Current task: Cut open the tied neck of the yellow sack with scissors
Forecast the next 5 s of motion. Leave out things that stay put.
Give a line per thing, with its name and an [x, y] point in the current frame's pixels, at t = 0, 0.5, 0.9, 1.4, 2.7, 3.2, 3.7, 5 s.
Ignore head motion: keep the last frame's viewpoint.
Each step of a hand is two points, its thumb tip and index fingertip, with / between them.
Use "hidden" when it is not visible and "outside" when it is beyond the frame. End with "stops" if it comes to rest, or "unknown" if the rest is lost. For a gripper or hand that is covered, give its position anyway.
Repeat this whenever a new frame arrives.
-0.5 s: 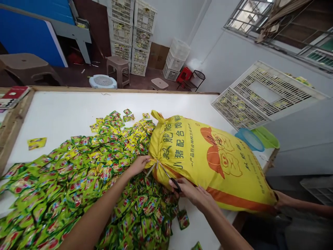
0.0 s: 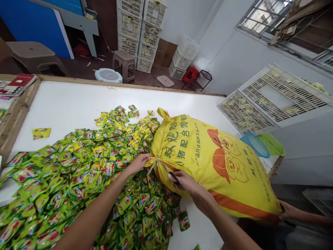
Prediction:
black-handled scissors: [173, 177] [170, 174] [170, 175] hidden [171, 167] [168, 162] [167, 162] [184, 124]
yellow woven sack: [211, 165] [209, 165] [206, 164] [203, 163] [199, 163] [199, 159] [201, 157] [211, 150]
left hand: [153, 157]/[153, 162] [153, 158]/[154, 162] [153, 157]/[154, 162] [153, 158]/[154, 161] [153, 160]/[153, 162] [159, 160]/[160, 162] [159, 160]/[160, 163] [171, 123]/[172, 115]

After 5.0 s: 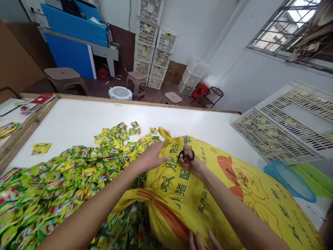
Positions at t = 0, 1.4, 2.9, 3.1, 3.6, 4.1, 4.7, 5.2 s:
black-handled scissors: [186, 151] [170, 153] [169, 155] [171, 159] [173, 148] stops
yellow woven sack: [221, 196] [214, 185] [210, 185] [211, 185] [214, 182] [212, 179] stops
left hand: [170, 149]/[172, 138] [168, 146]/[169, 148] [168, 148]/[168, 152] [166, 144]/[167, 147] [166, 130]/[167, 133] [166, 131]/[167, 133] stops
right hand: [185, 146]/[182, 159] [172, 146]/[166, 158] [169, 147]/[167, 160] [170, 151]/[168, 164] [170, 144]/[171, 157] [170, 143]/[169, 156] [172, 142]/[170, 155] [169, 141]/[168, 152]

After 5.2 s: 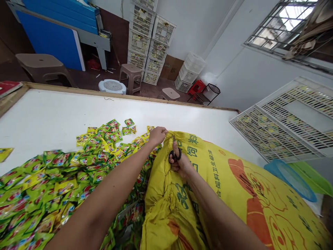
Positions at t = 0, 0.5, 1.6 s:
black-handled scissors: [174, 151] [182, 148] [186, 170]
yellow woven sack: [227, 193] [225, 188] [246, 215]
left hand: [167, 132]/[167, 136] [166, 127]/[166, 131] [175, 165]/[168, 168]
right hand: [172, 143]/[171, 158] [176, 145]/[176, 158] [178, 174]/[185, 174]

